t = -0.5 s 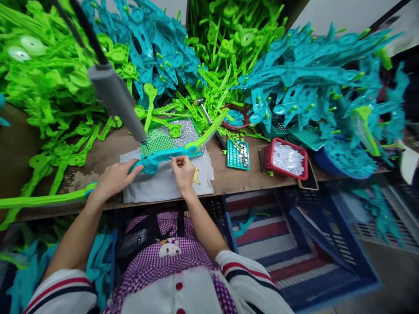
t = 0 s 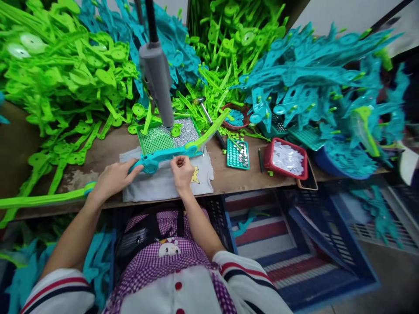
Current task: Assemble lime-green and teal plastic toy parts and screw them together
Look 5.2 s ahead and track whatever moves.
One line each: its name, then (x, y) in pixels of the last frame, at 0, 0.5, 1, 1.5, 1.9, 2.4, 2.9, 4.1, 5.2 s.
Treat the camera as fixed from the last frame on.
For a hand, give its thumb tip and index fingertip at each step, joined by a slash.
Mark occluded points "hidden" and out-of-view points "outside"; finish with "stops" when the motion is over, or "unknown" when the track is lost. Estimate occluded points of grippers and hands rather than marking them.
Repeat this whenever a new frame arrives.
teal toy bow with lime-green limbs: (150, 163) (149, 171) (146, 184) (146, 187) (146, 188) (147, 188) (147, 185) (148, 177) (134, 175)
small hammer with black handle: (211, 124) (211, 124) (210, 121) (213, 120) (207, 184) (216, 180) (227, 184) (122, 188) (108, 162)
left hand: (139, 168)/(135, 167) (140, 175)/(139, 170) (140, 196)/(147, 184) (138, 200)/(149, 188) (136, 203)/(149, 191) (138, 203)/(149, 190) (140, 198)/(151, 186) (71, 215)/(67, 221) (12, 219)/(8, 224)
right hand: (174, 157)/(175, 160) (183, 167)/(183, 167) (212, 121)/(214, 120) (213, 124)/(213, 123) (209, 192)/(205, 192) (217, 186)/(214, 191) (228, 191)/(228, 200) (121, 199)/(112, 189) (102, 177)/(95, 168)

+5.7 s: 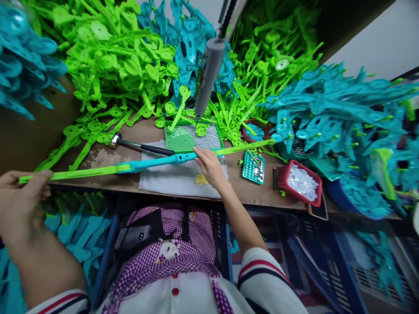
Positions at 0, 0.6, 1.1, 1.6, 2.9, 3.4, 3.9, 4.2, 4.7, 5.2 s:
teal toy bow with lime-green limbs: (178, 159) (180, 159) (169, 166) (171, 161) (164, 168) (163, 167) (171, 170) (174, 169) (155, 191) (88, 247)
right hand: (197, 158)/(191, 149) (194, 157)/(188, 150) (216, 171)/(211, 163) (223, 164)/(219, 153) (167, 169)/(163, 166) (168, 169)/(165, 165) (243, 162)/(244, 151) (242, 154)/(238, 151) unknown

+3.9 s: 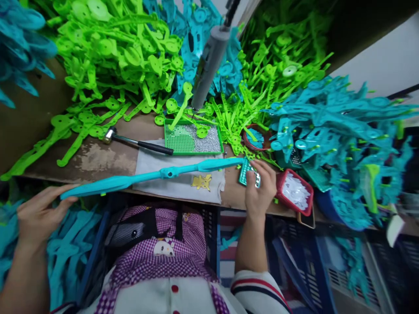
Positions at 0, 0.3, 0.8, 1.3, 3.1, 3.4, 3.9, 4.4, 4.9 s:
teal toy bow with lime-green limbs: (167, 173) (171, 174) (150, 196) (74, 255) hidden hidden hidden hidden hidden
teal toy bow half shell: hidden hidden hidden hidden hidden hidden (158, 162) (211, 145) (196, 136)
thin red wire with LEDs: hidden hidden hidden hidden hidden hidden (155, 150) (218, 141) hidden
left hand: (76, 194)/(80, 187) (81, 195)/(83, 190) (73, 234)/(53, 213) (63, 270)/(54, 253) unknown
right hand: (243, 171)/(244, 159) (242, 161)/(237, 158) unknown

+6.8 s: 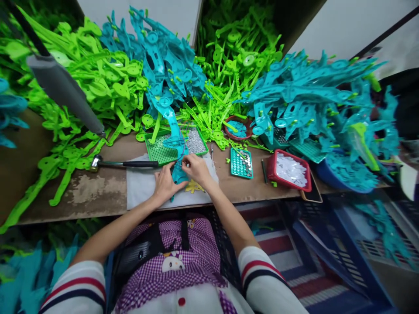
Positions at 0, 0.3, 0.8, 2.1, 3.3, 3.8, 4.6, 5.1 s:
teal toy bow half shell: (176, 142) (176, 143) (177, 143) (176, 143) (175, 141) (194, 144) (178, 190) (167, 183)
thin red wire with LEDs: (183, 143) hidden hidden hidden (182, 141) (187, 153) (169, 178) (207, 171)
left hand: (184, 181)/(175, 163) (185, 181)/(175, 164) (184, 181)/(175, 164) (184, 181)/(175, 165) (182, 180)/(174, 165) (189, 196)/(186, 175) (148, 189)/(150, 184) (135, 187)/(136, 183)
right hand: (183, 163)/(180, 163) (185, 164)/(181, 164) (179, 160)/(179, 164) (186, 163)/(184, 165) (185, 171)/(179, 162) (194, 153)/(205, 143) (186, 179)/(181, 179) (272, 178)/(260, 185)

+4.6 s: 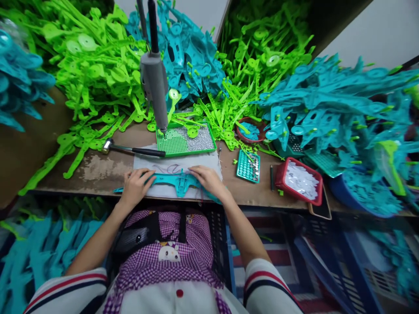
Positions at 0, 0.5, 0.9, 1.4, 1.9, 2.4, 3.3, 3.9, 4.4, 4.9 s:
teal toy bow half shell: (181, 182) (172, 174) stops
thin red wire with LEDs: (174, 168) (214, 165) (192, 182) (179, 193) (179, 201) (172, 195) (193, 186) (203, 200) (178, 198) (176, 197)
left hand: (153, 176)/(156, 173) (142, 172)/(143, 169) (173, 164)/(181, 163) (147, 168)/(160, 175) (131, 168)/(128, 181) (125, 167)/(125, 181) (118, 164)/(115, 174) (170, 188)/(172, 191) (168, 200)/(168, 199) (163, 195)/(160, 198)
right hand: (191, 172)/(187, 171) (280, 179)/(266, 186) (194, 191)/(190, 192) (195, 191)/(190, 191) unknown

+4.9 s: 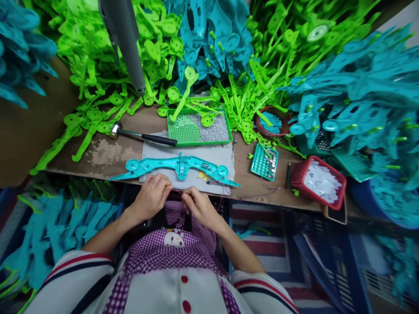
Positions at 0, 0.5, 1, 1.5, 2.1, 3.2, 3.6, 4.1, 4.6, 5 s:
thin red wire with LEDs: (187, 190) (181, 184) (187, 168) (201, 169) (189, 172) hidden hidden (183, 163) (177, 164) (176, 163)
left hand: (173, 188)/(170, 190) (171, 181)/(169, 185) (163, 170)/(162, 170) (173, 168)/(174, 169) (174, 167)/(177, 169) (177, 168)/(178, 171) (178, 168)/(176, 168) (171, 160)/(169, 162) (164, 158)/(163, 162) (166, 157)/(165, 160)
right hand: (182, 194)/(179, 198) (189, 180)/(187, 182) (194, 163)/(192, 167) (204, 168)/(203, 172) (192, 170)/(192, 176) (188, 167)/(187, 170) (187, 166)/(186, 167) (191, 165)/(188, 161) (188, 171)/(184, 170) (194, 170)/(184, 170)

